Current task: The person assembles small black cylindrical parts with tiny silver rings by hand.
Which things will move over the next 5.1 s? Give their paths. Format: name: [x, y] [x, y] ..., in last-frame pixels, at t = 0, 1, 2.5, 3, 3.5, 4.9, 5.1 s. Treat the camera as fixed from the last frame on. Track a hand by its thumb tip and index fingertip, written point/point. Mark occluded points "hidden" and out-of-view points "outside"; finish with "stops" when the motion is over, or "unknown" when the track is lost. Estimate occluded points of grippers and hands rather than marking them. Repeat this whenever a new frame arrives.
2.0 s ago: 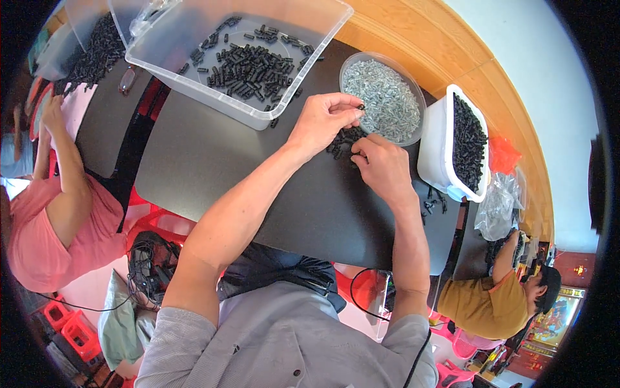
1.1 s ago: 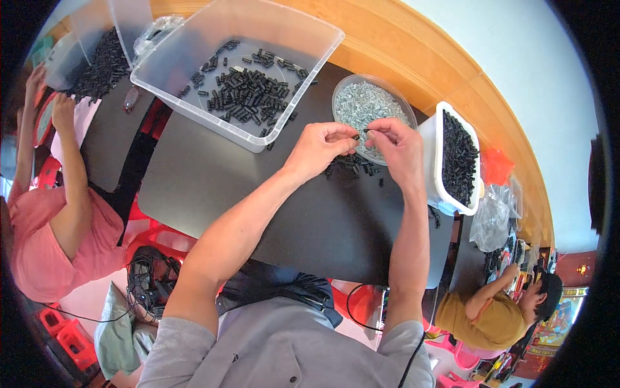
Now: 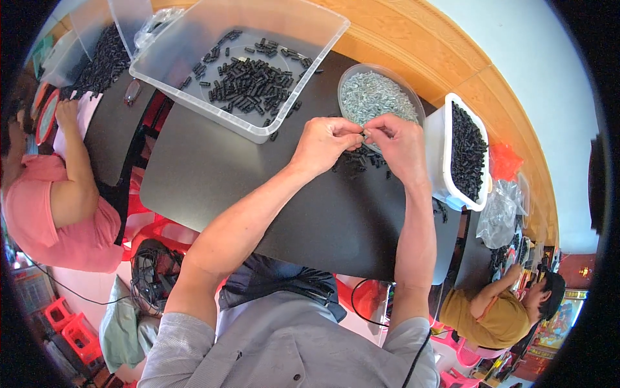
left hand: [359, 137]/[361, 132] [360, 133]/[361, 126] [363, 146]/[369, 115] [363, 149]/[367, 124] [362, 145]/[364, 125] [339, 110]/[342, 93] [344, 113]/[349, 99]
right hand: [371, 130]/[367, 125] [371, 124]/[370, 123] [368, 136]/[371, 123] [369, 133]/[374, 125] [366, 134]/[361, 137] [368, 132]/[367, 126] [366, 174]/[365, 166]

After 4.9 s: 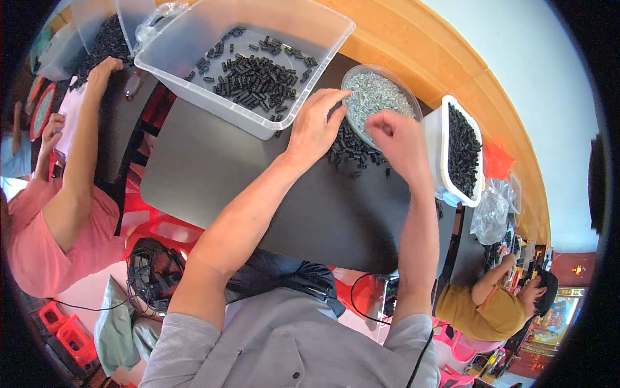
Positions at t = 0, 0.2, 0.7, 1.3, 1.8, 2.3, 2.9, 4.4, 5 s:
small black cylindrical part: hidden [365, 167] [373, 130] [358, 114] [356, 111] [355, 112] [360, 116] [359, 117] [361, 122]
left hand: [344, 108]/[347, 92] [348, 111]/[353, 98] [367, 136]/[368, 126] [354, 114]/[355, 111] [350, 111]/[354, 106] [350, 112]/[354, 109] [356, 117]/[359, 112] [360, 121]/[360, 114] [360, 126]/[360, 121]
right hand: [371, 130]/[370, 125] [368, 171]/[367, 163] [383, 134]/[382, 127] [400, 131]/[397, 126] [391, 133]/[390, 131] [388, 119]/[385, 119] [373, 113]/[367, 110] [373, 133]/[371, 125] [371, 116]/[369, 113]

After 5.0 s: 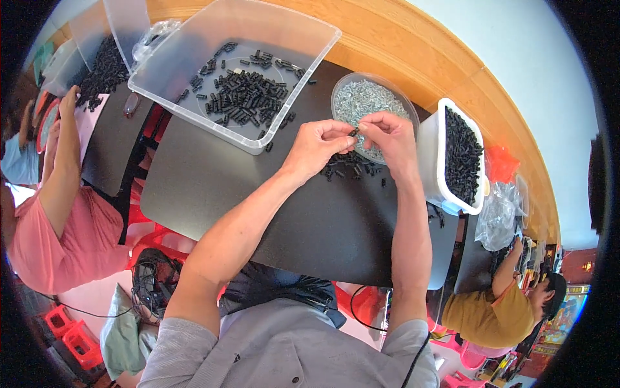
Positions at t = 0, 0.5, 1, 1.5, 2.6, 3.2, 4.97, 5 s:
left hand: [351, 137]/[353, 131] [351, 136]/[352, 131] [350, 135]/[351, 132] [355, 146]/[357, 118] [350, 148]/[353, 128] [353, 145]/[355, 122] [349, 139]/[351, 112] [349, 137]/[350, 109]
right hand: [362, 126]/[360, 123] [361, 126]/[358, 121] [357, 128]/[354, 122] [359, 128]/[364, 119] [350, 138]/[347, 140] [353, 140]/[351, 139] [359, 127]/[357, 127] [363, 123]/[362, 123]

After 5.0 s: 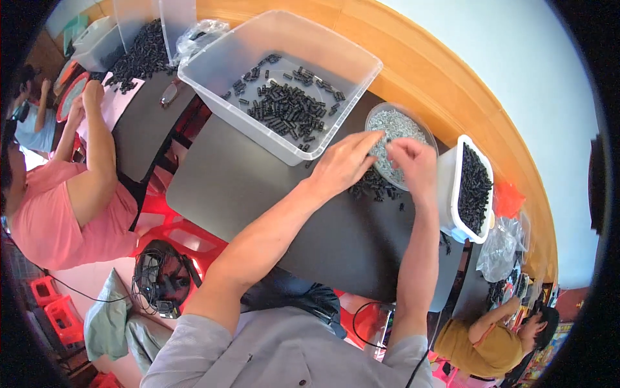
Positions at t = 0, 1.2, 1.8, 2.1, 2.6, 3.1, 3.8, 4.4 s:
small black cylindrical part: hidden [401, 190] [384, 149] [383, 151] [379, 144] [363, 134] [373, 151] [376, 156]
left hand: [374, 159]/[379, 133] [367, 147]/[373, 137] [378, 155]/[380, 146] [377, 154]/[379, 145] [375, 145]/[377, 139] [364, 137]/[366, 129] [370, 155]/[373, 145] [372, 160]/[375, 150]
right hand: [389, 147]/[387, 147] [403, 196]/[405, 189] [390, 144]/[386, 144] [389, 146]/[386, 144] [386, 147]/[384, 144] [398, 167]/[398, 162] [402, 156]/[399, 151] [385, 157]/[383, 152]

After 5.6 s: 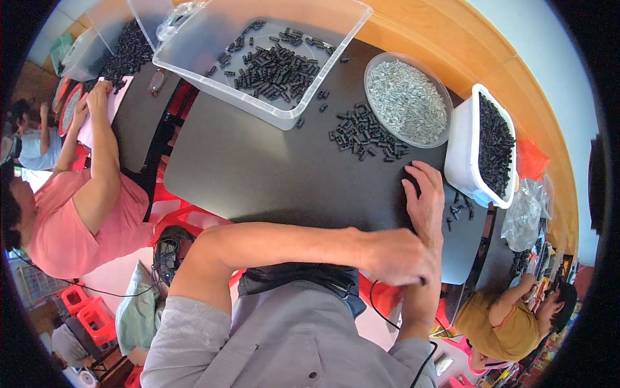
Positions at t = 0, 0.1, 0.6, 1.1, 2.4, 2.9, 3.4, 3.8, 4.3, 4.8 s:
handful of black cylindrical parts: hidden hidden hidden hidden [486, 151] [490, 155] [460, 160] [428, 165] [379, 173] [398, 182]
left hand: [416, 282]/[424, 280] [406, 296]/[412, 295] [425, 253]/[433, 244] [407, 177]/[411, 167] [412, 230]/[419, 223] [412, 230]/[419, 224] [411, 241]/[422, 236] [413, 246]/[426, 243] [417, 243]/[427, 237] [399, 263]/[415, 260]
right hand: [407, 182]/[411, 169] [406, 182]/[409, 169] [409, 181]/[411, 167] [475, 185]/[476, 175] [481, 159]/[482, 144] [489, 136]/[487, 138] [449, 150]/[448, 148] [373, 172]/[373, 165] [372, 174]/[375, 162] [422, 178]/[425, 173]

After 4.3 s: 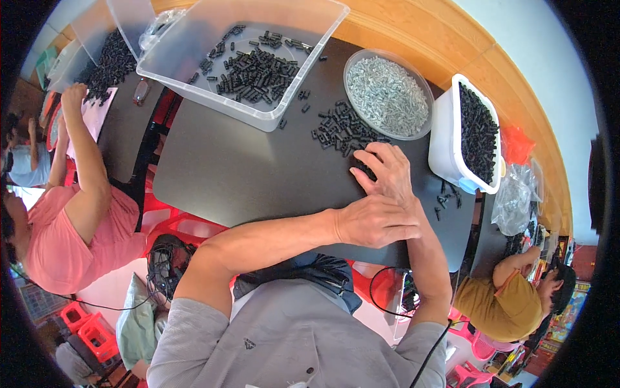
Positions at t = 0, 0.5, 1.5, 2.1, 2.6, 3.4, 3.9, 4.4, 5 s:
handful of black cylindrical parts: [364, 168] [382, 177] stops
small black cylindrical part: hidden hidden hidden [414, 136] [401, 148] [395, 152] [395, 152] [393, 151] [389, 160]
left hand: [407, 234]/[416, 228] [391, 256]/[407, 252] [394, 272]/[412, 268] [399, 182]/[401, 169] [387, 167]/[389, 156] [388, 160]/[389, 152] [388, 159]/[389, 152] [387, 157]/[387, 142] [384, 168]/[400, 146]
right hand: [358, 170]/[360, 158] [408, 170]/[410, 166] [344, 184]/[346, 176] [415, 140]/[414, 129] [405, 151]/[405, 144] [401, 151]/[399, 144] [402, 149]/[401, 144] [396, 151]/[396, 145] [393, 157]/[395, 145]

